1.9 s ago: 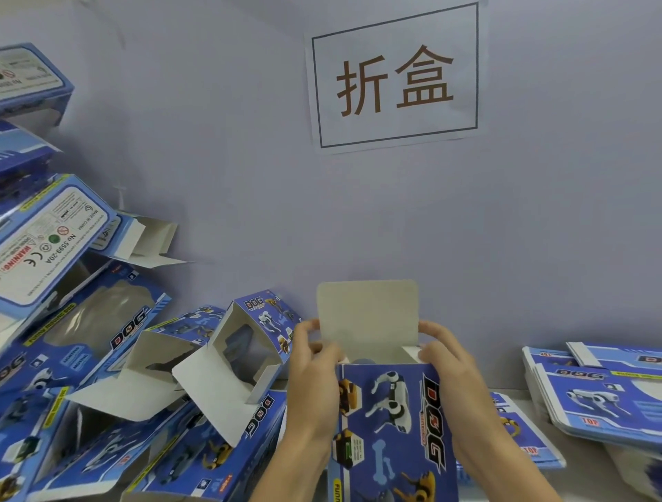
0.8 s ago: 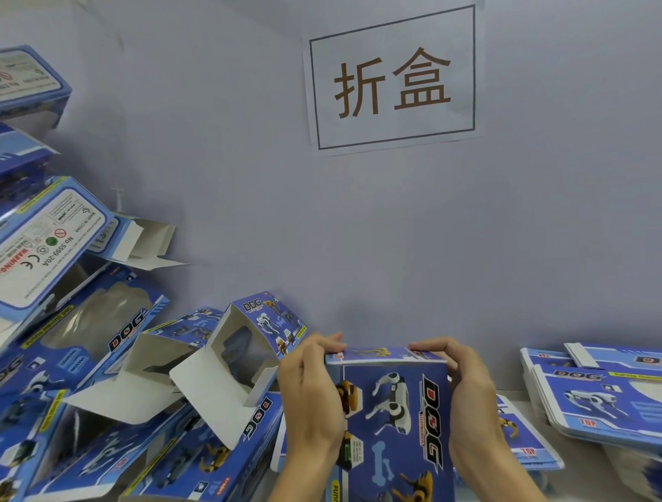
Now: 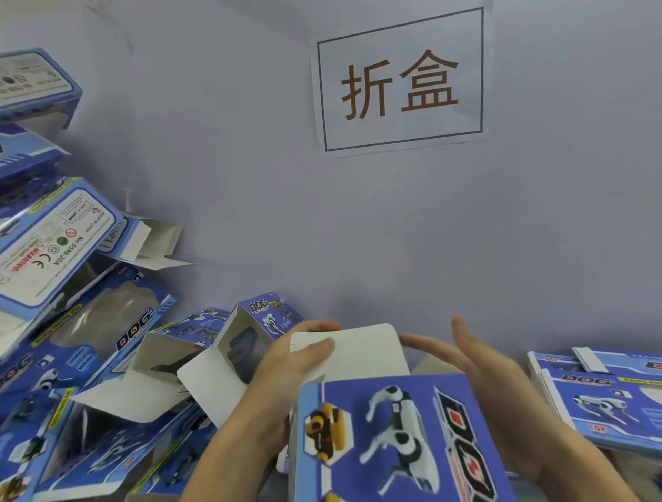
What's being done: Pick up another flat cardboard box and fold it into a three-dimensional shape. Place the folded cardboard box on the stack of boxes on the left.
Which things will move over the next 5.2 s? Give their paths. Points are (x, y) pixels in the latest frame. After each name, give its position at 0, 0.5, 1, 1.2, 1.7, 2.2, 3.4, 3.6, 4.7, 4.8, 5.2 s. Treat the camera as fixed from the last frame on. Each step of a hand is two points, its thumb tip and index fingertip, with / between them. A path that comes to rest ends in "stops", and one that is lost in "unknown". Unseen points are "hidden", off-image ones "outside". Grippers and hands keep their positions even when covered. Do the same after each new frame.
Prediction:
blue robot dog cardboard box: (393, 435) (434, 454) (408, 441) (395, 426) (450, 330) (259, 247) (176, 310) (183, 312) (195, 320) (197, 311) (201, 308)
left hand: (330, 342)/(338, 335) (373, 351)/(372, 339) (347, 342)/(345, 330) (308, 323)/(297, 316) (386, 361)/(369, 313) (222, 259)/(217, 257) (130, 327)/(119, 299) (151, 321)/(140, 311) (220, 339)/(139, 334) (212, 329)/(135, 318) (230, 328)/(165, 329)
right hand: (425, 322)/(377, 350) (416, 351)/(409, 337) (417, 340)/(391, 342) (410, 408)/(371, 343) (501, 292)/(484, 285) (469, 309)/(452, 283) (413, 367)/(404, 350) (407, 412)/(405, 377) (403, 462)/(397, 414) stops

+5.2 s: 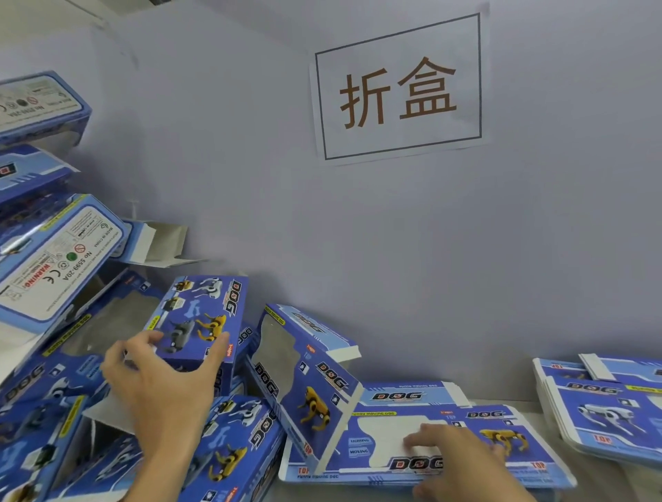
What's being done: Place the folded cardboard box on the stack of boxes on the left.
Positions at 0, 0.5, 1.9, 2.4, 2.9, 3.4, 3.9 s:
blue robot dog cardboard box: (201, 321) (215, 320) (395, 283) (238, 283) (206, 331) (180, 315) (184, 319)
blue robot dog cardboard box: (303, 381) (303, 381) (303, 381) (303, 381) (303, 381) (303, 381) (318, 389)
left hand: (231, 339)/(168, 340) (247, 359)/(203, 324) (368, 305)/(355, 325) (234, 297)/(241, 305) (190, 294)/(176, 280) (208, 345)/(211, 296) (341, 349)/(340, 307)
right hand: (403, 472)/(395, 425) (406, 475)/(393, 426) (427, 326)/(419, 334) (376, 351)/(366, 340) (380, 364)/(373, 354) (397, 406)/(393, 388) (406, 461)/(410, 418)

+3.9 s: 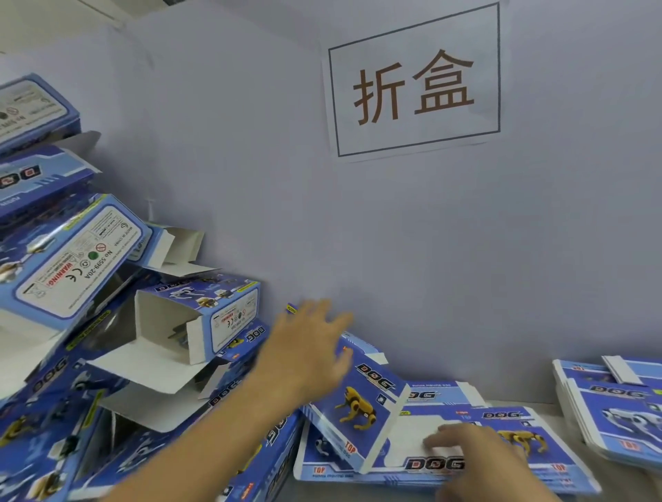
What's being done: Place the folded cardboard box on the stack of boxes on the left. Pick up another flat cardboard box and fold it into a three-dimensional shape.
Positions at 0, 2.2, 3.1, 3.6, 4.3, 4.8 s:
blue robot dog cardboard box: (336, 388) (136, 195) stops
blue robot dog cardboard box: (429, 437) (429, 437) (418, 428) (418, 375) (412, 326) (403, 364)
left hand: (355, 347)/(354, 305) (212, 246)/(185, 216) (407, 436)/(406, 430) (419, 394)/(413, 372) (369, 340)/(365, 338) (353, 330)/(352, 318)
right hand: (422, 462)/(425, 418) (428, 427)/(411, 397) (417, 447)/(414, 440) (452, 384)/(437, 380) (488, 321)/(476, 322) (465, 325)/(508, 268)

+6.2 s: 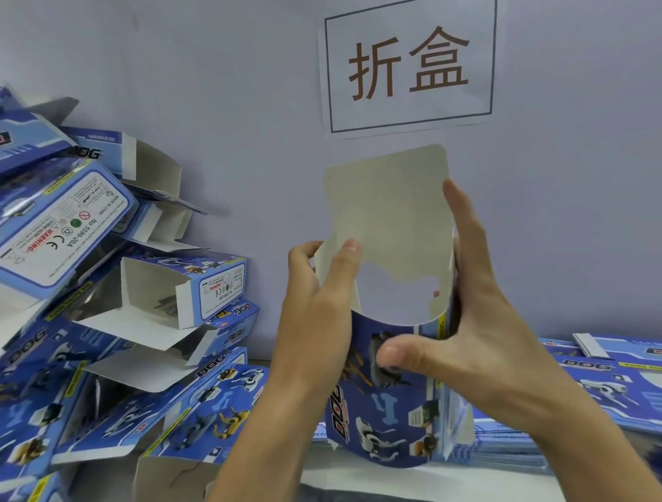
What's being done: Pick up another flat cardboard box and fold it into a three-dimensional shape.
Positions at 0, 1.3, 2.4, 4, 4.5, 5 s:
blue robot dog cardboard box: (393, 362) (391, 349) (398, 373) (402, 370) (401, 405) (362, 436)
left hand: (356, 238)/(351, 239) (377, 276)/(377, 273) (395, 287)/(339, 240) (318, 266)/(336, 254) (317, 277)/(335, 304) (352, 330)/(362, 335)
right hand: (369, 359)/(444, 175) (416, 313)/(444, 253) (419, 302)/(450, 241) (427, 301)/(475, 220) unknown

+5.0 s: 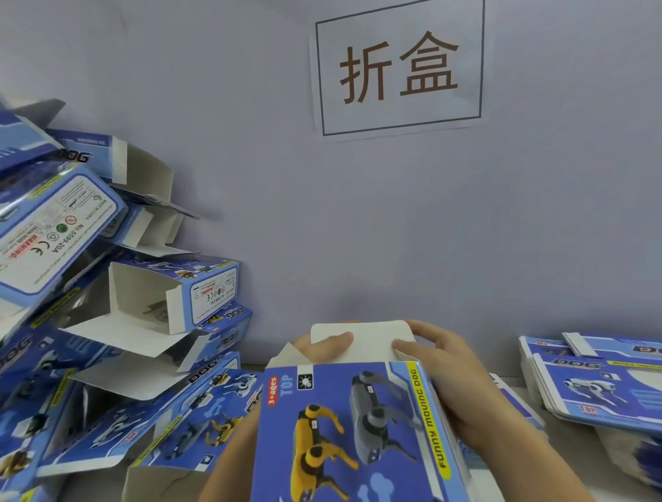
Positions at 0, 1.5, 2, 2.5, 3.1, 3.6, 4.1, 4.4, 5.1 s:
blue robot dog cardboard box: (357, 440) (391, 418) (380, 369) (384, 360) (386, 387) (384, 392) (376, 389) (382, 387) (383, 387)
left hand: (346, 333)/(355, 339) (363, 306)/(393, 339) (326, 261)/(332, 260) (338, 249)/(310, 230) (372, 294)/(355, 304) (334, 290)/(319, 252) (300, 275)/(340, 289) (340, 283)/(341, 283) (348, 283)/(354, 282)
right hand: (389, 344)/(383, 332) (453, 319)/(455, 311) (447, 262)/(441, 245) (424, 272)/(410, 219) (441, 277)/(424, 293) (430, 297)/(411, 248) (431, 278)/(394, 284) (403, 295)/(404, 279) (411, 298)/(411, 285)

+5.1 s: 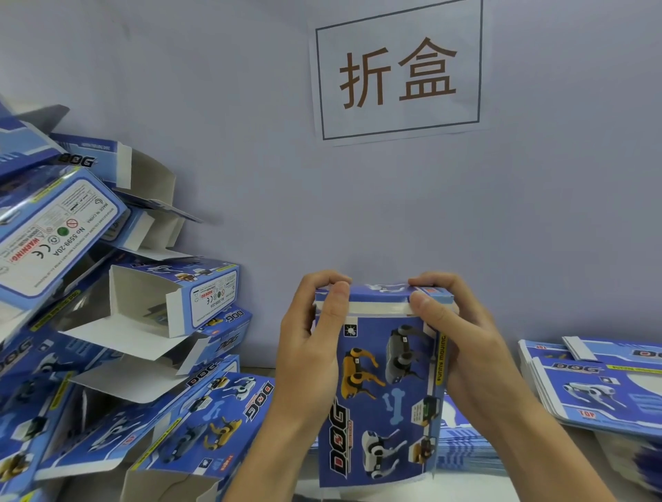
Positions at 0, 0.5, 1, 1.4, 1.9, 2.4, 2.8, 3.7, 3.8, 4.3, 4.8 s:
blue robot dog cardboard box: (381, 391) (379, 391) (372, 390) (377, 388) (373, 387) (293, 287) (411, 272) (387, 401) (390, 401) (371, 405) (374, 418)
left hand: (346, 287)/(352, 286) (342, 287)/(355, 295) (345, 293)/(347, 295) (363, 309)/(355, 298) (364, 311)/(347, 284) (213, 282)/(204, 293) (346, 293)/(327, 297) (359, 312)/(341, 288) (362, 315)/(350, 288) (325, 294)/(346, 323) (328, 330)/(340, 351)
right hand: (408, 303)/(409, 289) (405, 304)/(411, 302) (396, 313)/(400, 274) (418, 320)/(412, 308) (410, 289)/(426, 253) (311, 369)/(301, 383) (431, 283)/(431, 276) (407, 316)/(427, 271) (415, 312)/(430, 270) (396, 321)/(387, 293) (401, 329)/(385, 343)

